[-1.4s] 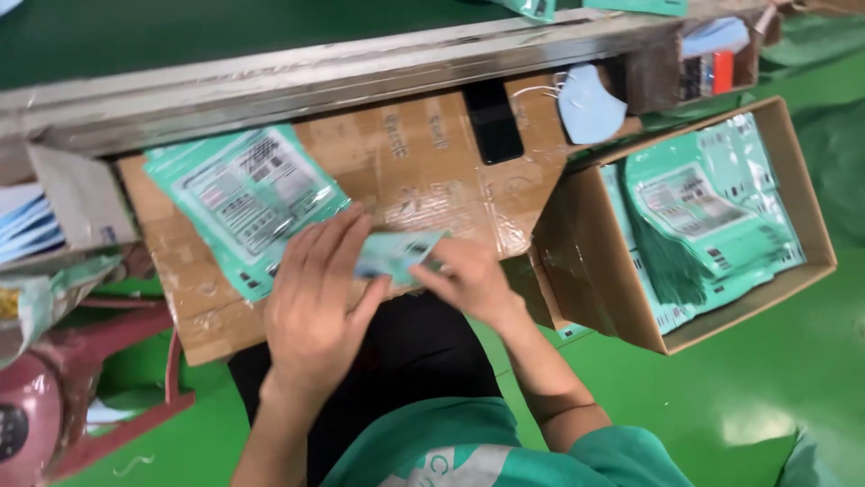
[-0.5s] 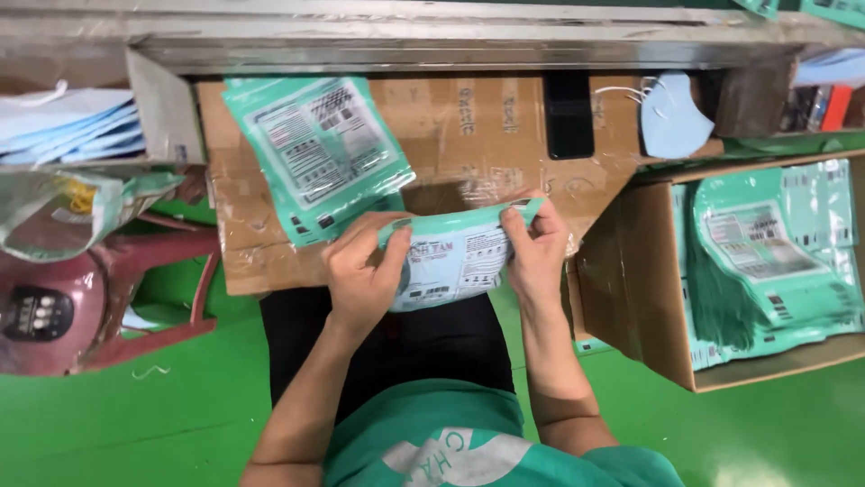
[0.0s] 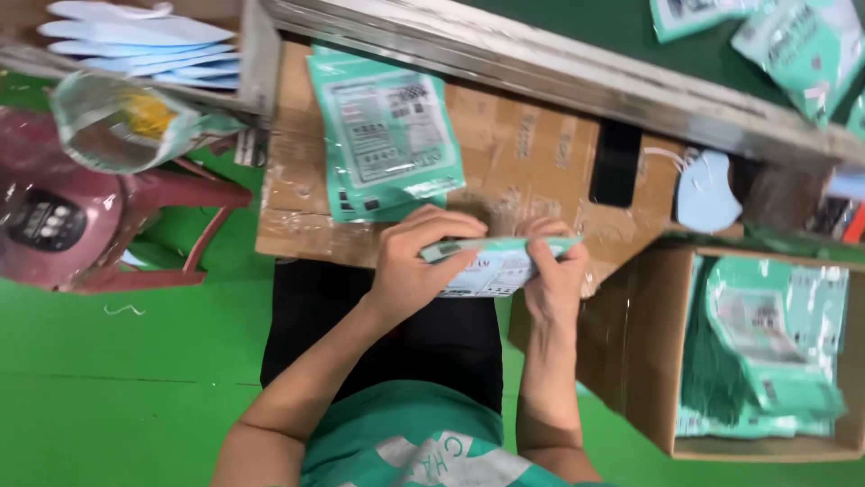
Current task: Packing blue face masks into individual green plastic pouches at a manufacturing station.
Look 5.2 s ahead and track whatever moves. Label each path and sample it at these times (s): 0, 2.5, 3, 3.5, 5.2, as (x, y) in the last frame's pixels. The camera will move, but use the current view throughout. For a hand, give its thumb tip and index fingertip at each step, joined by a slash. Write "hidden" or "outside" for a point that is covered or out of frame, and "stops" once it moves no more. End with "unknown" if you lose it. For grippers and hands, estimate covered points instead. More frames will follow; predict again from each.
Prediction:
green plastic mask pouch: (493, 265) (667, 36) stops
right hand: (523, 244)/(526, 238) (437, 238)/(441, 219) (424, 236)/(428, 218) (447, 249)/(451, 235) (415, 255)/(416, 249)

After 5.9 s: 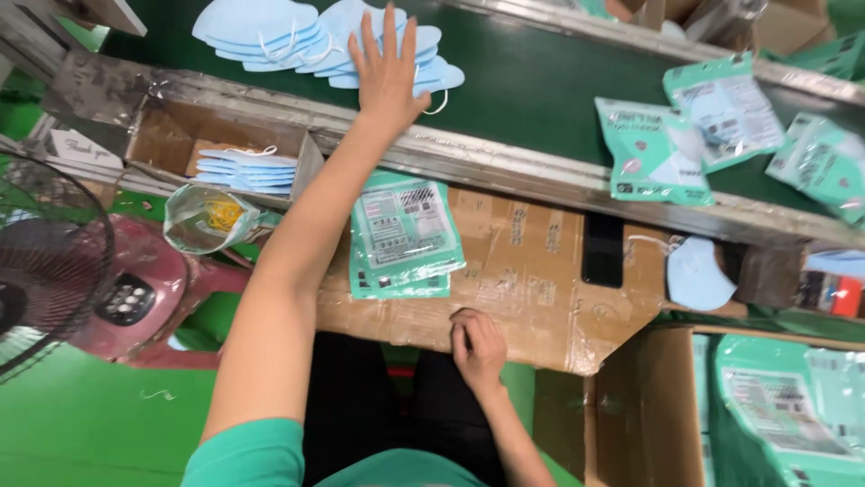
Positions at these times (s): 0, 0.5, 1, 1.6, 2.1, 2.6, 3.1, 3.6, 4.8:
stack of blue face masks: (383, 51) (517, 266) (518, 304) (526, 320) (524, 308) (475, 291) (473, 302) (489, 297) hidden
green plastic mask pouch: (406, 227) (406, 227) (406, 227) (406, 227) (406, 227) (413, 223) (403, 244) (471, 213) (476, 328)
left hand: (420, 93)/(414, 21) (522, 299)/(542, 286) (504, 329)/(495, 259) (513, 339)/(498, 270) (490, 316)/(485, 278) (431, 287)/(433, 275) (430, 282)/(434, 278) (445, 303)/(437, 287) (468, 327)/(465, 298)
right hand: (459, 323)/(456, 321) (539, 306)/(572, 267) (507, 323)/(566, 271) (505, 333)/(564, 280) (542, 312)/(546, 292) (497, 275)/(491, 261) (482, 282)/(481, 269) (497, 286)/(504, 276) (501, 349)/(513, 333)

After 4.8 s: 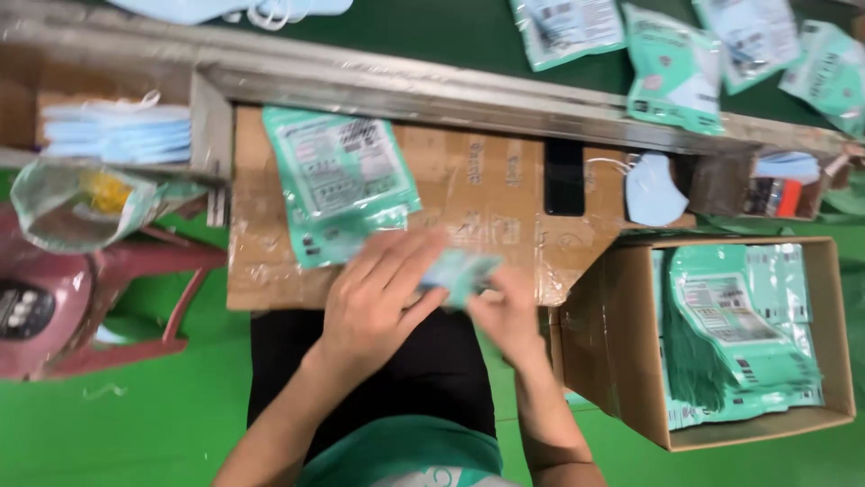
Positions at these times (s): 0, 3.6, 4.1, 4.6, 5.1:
green plastic mask pouch: (446, 271) outside stops
stack of blue face masks: (230, 8) (230, 8) (230, 8) (230, 8) outside
right hand: (467, 283)/(480, 265) (458, 200)/(457, 193) (427, 231)/(425, 227) (431, 233)/(429, 231) (439, 231)/(437, 229)

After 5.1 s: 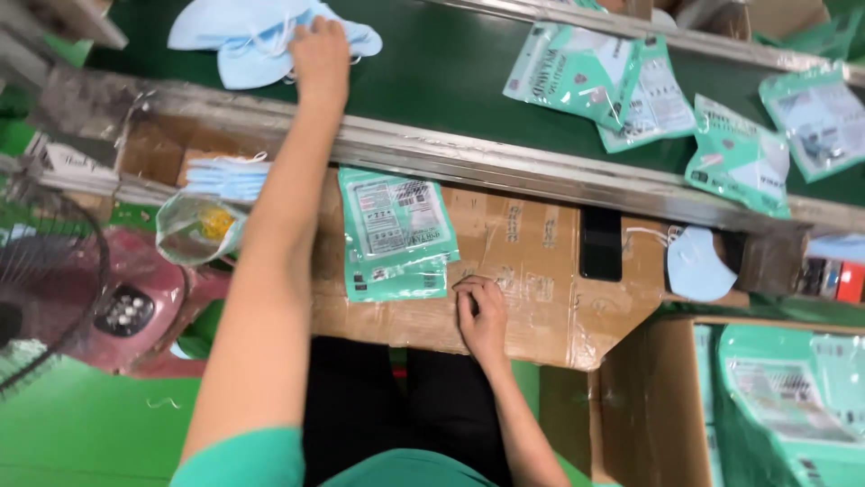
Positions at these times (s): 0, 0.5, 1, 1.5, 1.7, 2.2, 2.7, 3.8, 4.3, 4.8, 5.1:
stack of blue face masks: (270, 37) (518, 294) (524, 326) (519, 327) (520, 321) (516, 308) (469, 287) (461, 306) (465, 330) (479, 327) (471, 304)
green plastic mask pouch: (397, 222) (397, 222) (397, 222) (397, 222) (397, 222) (394, 245) (395, 241) (412, 250) (405, 256) (457, 264) (436, 248)
left hand: (334, 46)/(330, 23) (527, 341)/(541, 308) (506, 350)/(502, 277) (511, 339)/(497, 284) (515, 336)/(500, 281) (409, 296)/(415, 285) (403, 304)/(406, 298) (413, 315)/(421, 298) (425, 295)/(425, 288) (443, 312)/(428, 290) (450, 307)/(449, 298)
right hand: (462, 292)/(460, 290) (531, 305)/(544, 276) (505, 344)/(561, 294) (511, 349)/(548, 306) (522, 348)/(543, 312) (537, 312)/(537, 296) (494, 287)/(491, 270) (485, 292)/(479, 284) (477, 316)/(482, 310) (499, 310)/(510, 292) (492, 331)/(486, 318)

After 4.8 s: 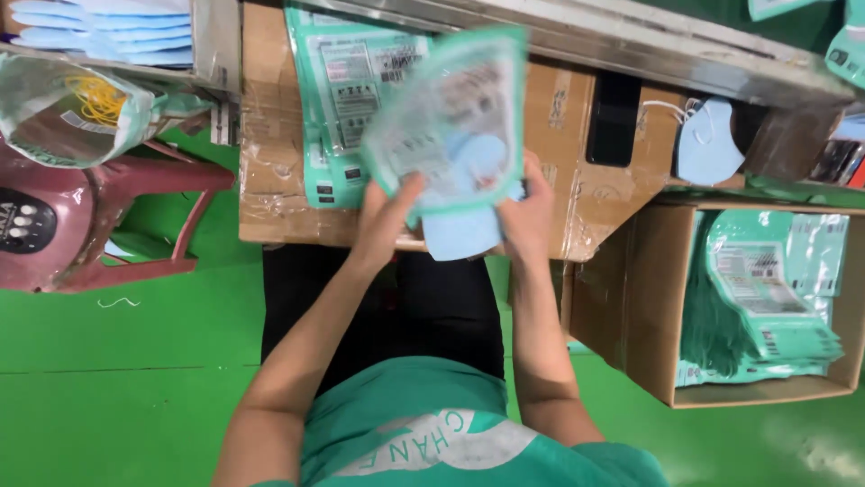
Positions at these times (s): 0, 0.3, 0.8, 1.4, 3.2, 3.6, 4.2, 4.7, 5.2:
stack of blue face masks: (466, 200) (456, 170) hidden hidden hidden hidden hidden hidden hidden
green plastic mask pouch: (449, 122) (411, 96) (456, 176) (514, 212) outside stops
left hand: (425, 185)/(404, 154) (431, 176)/(428, 162) (484, 260)/(494, 243) (538, 179)/(537, 157) (772, 35)/outside (767, 27)/outside outside outside outside
right hand: (491, 178)/(505, 154) (480, 203)/(472, 186) (508, 222)/(523, 207) (652, 199)/(654, 195) unknown

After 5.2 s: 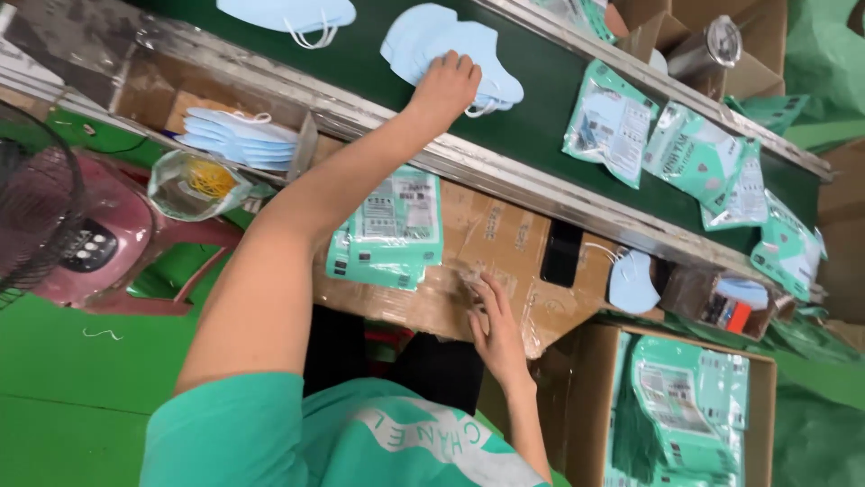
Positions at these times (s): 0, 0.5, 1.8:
stack of blue face masks: (446, 54) (535, 245) (511, 275)
left hand: (459, 94)/(465, 71) (520, 244)/(537, 236) (479, 298)/(482, 270)
right hand: (470, 315)/(475, 285) (542, 273)/(591, 243) (508, 301)/(541, 279)

